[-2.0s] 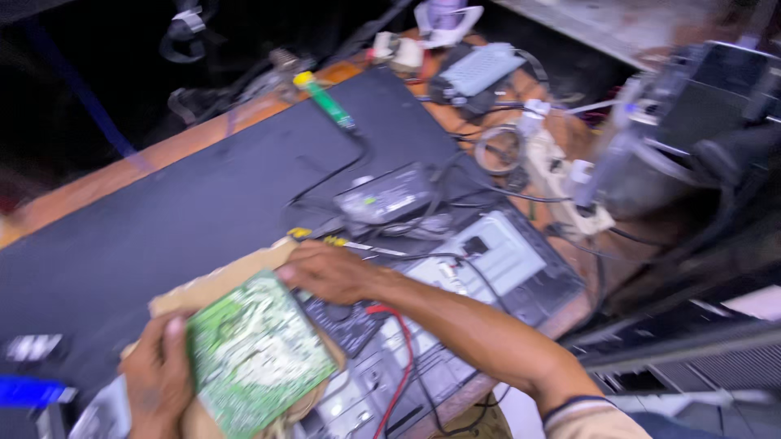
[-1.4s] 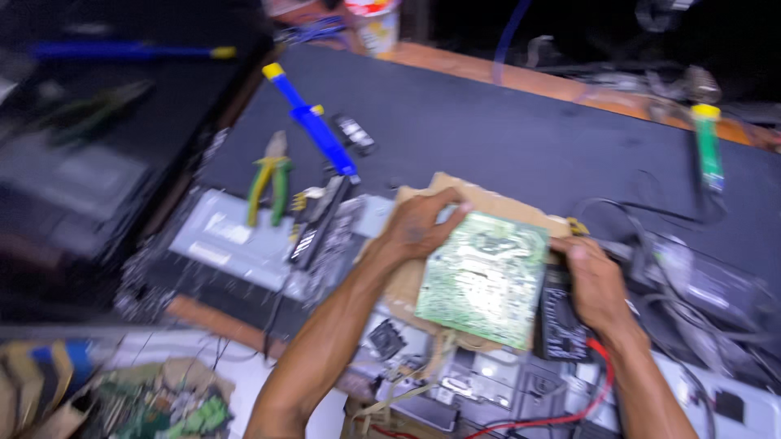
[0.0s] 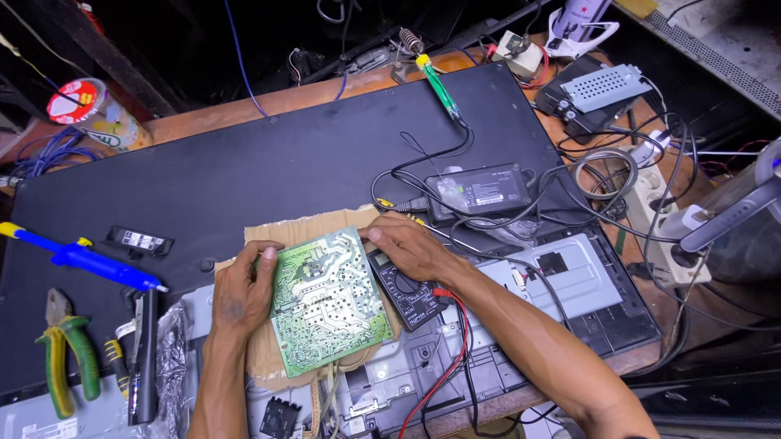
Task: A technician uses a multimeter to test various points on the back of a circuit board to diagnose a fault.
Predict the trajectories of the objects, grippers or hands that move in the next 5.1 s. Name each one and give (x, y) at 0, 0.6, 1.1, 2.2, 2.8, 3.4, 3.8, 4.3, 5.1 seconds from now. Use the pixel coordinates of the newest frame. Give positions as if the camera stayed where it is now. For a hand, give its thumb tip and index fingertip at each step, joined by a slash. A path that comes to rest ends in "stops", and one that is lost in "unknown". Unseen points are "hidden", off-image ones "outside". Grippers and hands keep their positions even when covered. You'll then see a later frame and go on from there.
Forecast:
green and brown circuit board: (327, 301) (325, 296) (323, 292) (324, 302) (324, 302) (323, 299) (308, 276) (305, 267) (314, 293)
left hand: (269, 252)/(282, 249) (269, 253)/(281, 251) (267, 256)/(277, 256) (260, 281)/(201, 203) (292, 251)/(271, 221) (256, 258)/(268, 248) (241, 246)/(233, 237) (236, 240)/(225, 237) (240, 285)/(243, 252)
right hand: (373, 234)/(364, 245) (374, 234)/(368, 248) (370, 241)/(349, 242) (412, 197)/(406, 146) (373, 232)/(364, 208) (365, 256)/(360, 242) (364, 263)/(356, 219) (361, 292)/(350, 220) (382, 251)/(357, 215)

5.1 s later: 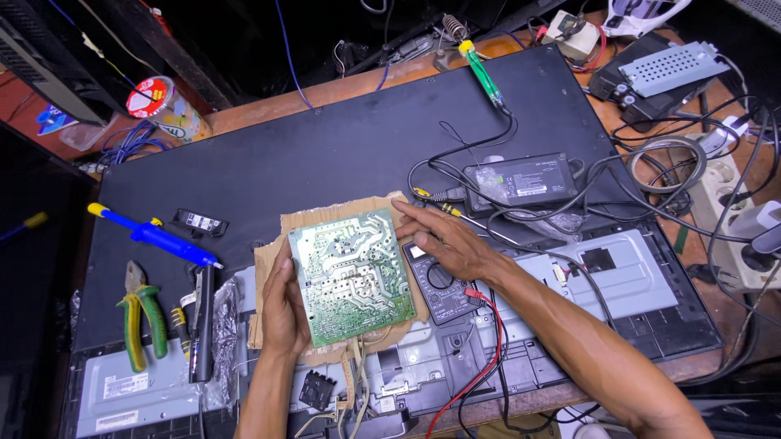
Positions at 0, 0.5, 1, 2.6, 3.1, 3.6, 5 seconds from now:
red multimeter probe: hidden hidden hidden hidden hidden (229, 377) (353, 257)
black multimeter probe: hidden hidden hidden hidden hidden (189, 396) (349, 257)
black digital multimeter: (439, 278) (439, 278) (439, 278) (428, 259) (428, 259) (431, 262) (419, 271)
left hand: (286, 264)/(289, 235) (291, 264)/(278, 231) (308, 267)/(297, 244) unknown
right hand: (415, 237)/(393, 202) (417, 256)/(390, 208) (406, 233)/(394, 202) (469, 282)/(464, 271) (474, 283)/(470, 268) (471, 287)/(478, 271) (363, 290)/(341, 282)

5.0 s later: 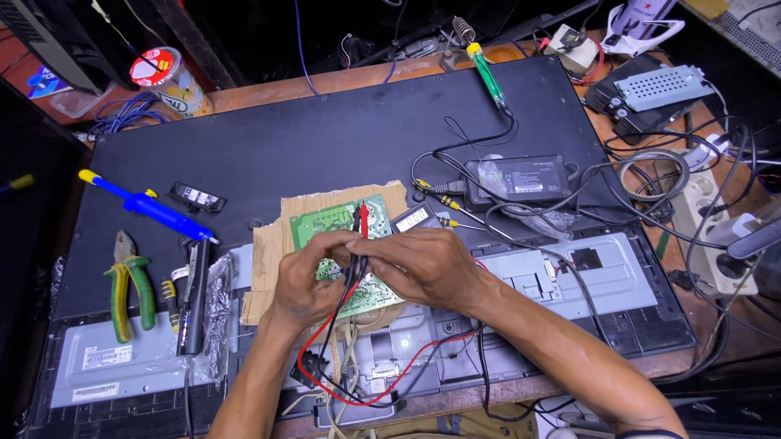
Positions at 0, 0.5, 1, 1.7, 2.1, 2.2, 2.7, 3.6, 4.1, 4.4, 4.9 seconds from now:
red multimeter probe: (364, 227) (426, 180) (414, 206) (368, 268) (367, 336) (369, 385) (441, 224) (419, 213) (416, 216) (416, 223) (423, 212)
black multimeter probe: (355, 232) (263, 219) (259, 201) (242, 169) (259, 167) (271, 193) (294, 205) (388, 209) (390, 207) (394, 210) (385, 207)
left hand: (362, 265)/(356, 239) (255, 232)/(258, 229) (296, 242)/(277, 195) (301, 228)/(282, 167) (328, 222)/(294, 171) (304, 254)/(304, 204) (301, 224)/(316, 203) (424, 284)/(404, 213) (421, 285)/(405, 213) (423, 284)/(407, 214) (419, 279)/(400, 209)
right hand: (371, 259)/(350, 250) (435, 202)/(434, 196) (406, 264)/(393, 212) (348, 382)/(340, 294) (369, 369)/(358, 336) (404, 376)/(355, 325) (439, 235)/(432, 228) (421, 251)/(417, 237) (423, 249)/(413, 242) (419, 244)/(411, 244) (428, 237)/(412, 229)

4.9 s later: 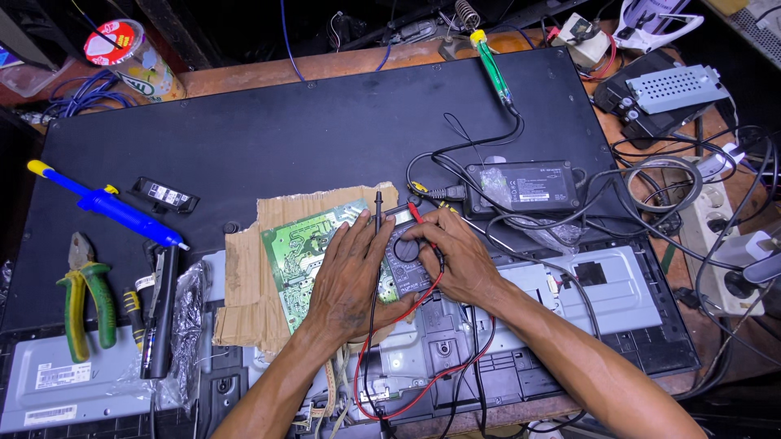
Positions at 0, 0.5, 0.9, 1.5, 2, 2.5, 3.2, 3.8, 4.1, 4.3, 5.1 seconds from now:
green and brown circuit board: (322, 263) (322, 263) (322, 263) (322, 263) (322, 263) (322, 263) (335, 275) (323, 269) (297, 272) (258, 303) (234, 295)
red multimeter probe: (419, 219) (404, 222) (401, 227) (418, 221) (413, 226) outside (385, 226) (379, 229) (322, 236) (228, 273) (321, 272)
black multimeter probe: (377, 215) (378, 214) (377, 214) (371, 212) (369, 208) (269, 218) (279, 241) (215, 237) (224, 233) (231, 227) (257, 203)
left hand: (413, 294)/(394, 218) (410, 293)/(394, 219) (410, 294)/(392, 219) (408, 295)/(386, 217) (409, 295)/(383, 214) (272, 248)/(264, 196) (295, 235)/(308, 218) (203, 245)/(213, 224) (228, 236)/(232, 203) (216, 272)/(249, 195) (194, 233)/(226, 192)
right hand: (423, 247)/(405, 238) (414, 248)/(402, 252) (411, 249)/(407, 259) (408, 255)/(409, 242) (407, 255)/(404, 245) outside (379, 274)/(372, 240) (363, 333)/(363, 236) (317, 374)/(305, 251) (244, 408)/(211, 287) (320, 362)/(311, 290)

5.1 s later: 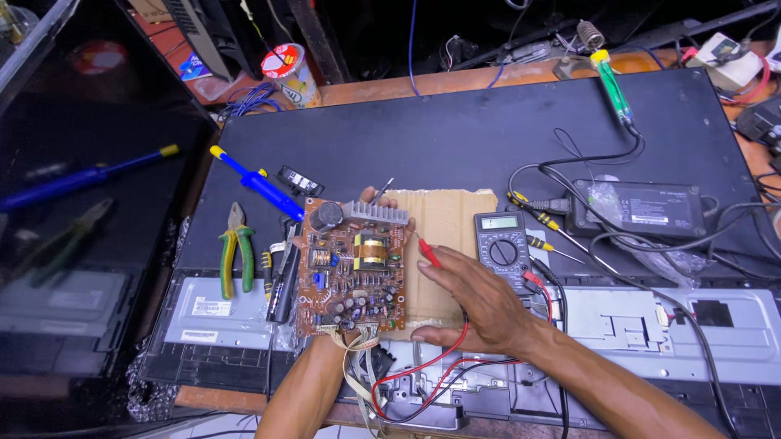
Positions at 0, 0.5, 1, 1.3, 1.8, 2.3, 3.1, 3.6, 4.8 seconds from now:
green and brown circuit board: (353, 266) (355, 271) (359, 271) (388, 266) (396, 251) (396, 249) (376, 241) (360, 274) (362, 263)
red multimeter probe: (431, 255) (423, 273) (423, 271) (430, 269) (450, 233) (448, 232) (424, 257) (330, 374) (420, 336)
black multimeter probe: (381, 193) (381, 193) (383, 194) (347, 213) (337, 210) (329, 216) (312, 239) (370, 189) (407, 180)
left hand: (331, 210)/(359, 181) (301, 244)/(374, 191) (304, 243)/(374, 193) (382, 216)/(357, 184) (371, 203)/(345, 182) (343, 198)/(339, 186) (321, 233)/(304, 211) (274, 295)/(361, 186) (282, 245)/(397, 175)
right hand: (418, 334)/(421, 268) (415, 341)/(415, 281) (416, 341)/(417, 283) (411, 353)/(422, 284) (442, 288)/(439, 232) (443, 279)/(433, 230) (423, 306)/(415, 261) (357, 397)/(324, 378) (423, 361)/(407, 345)

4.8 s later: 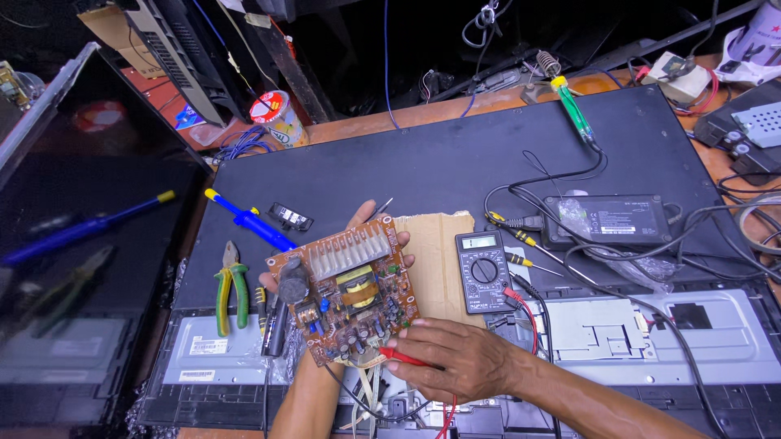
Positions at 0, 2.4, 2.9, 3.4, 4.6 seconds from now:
green and brown circuit board: (344, 290) (362, 284) (387, 268) (392, 274) (392, 267)
red multimeter probe: (404, 357) (376, 401) (429, 259) (431, 253) (436, 301)
black multimeter probe: (381, 210) hidden hidden (343, 266) (377, 280)
left hand: (267, 279)/(373, 205) (316, 258)/(364, 214) (359, 245)/(320, 231) (369, 251)/(335, 234) (397, 280)/(407, 269)
right hand: (409, 382)/(391, 367) (403, 418)/(384, 390) (417, 321)/(421, 260) (429, 310)/(420, 263) (437, 315)/(429, 303)

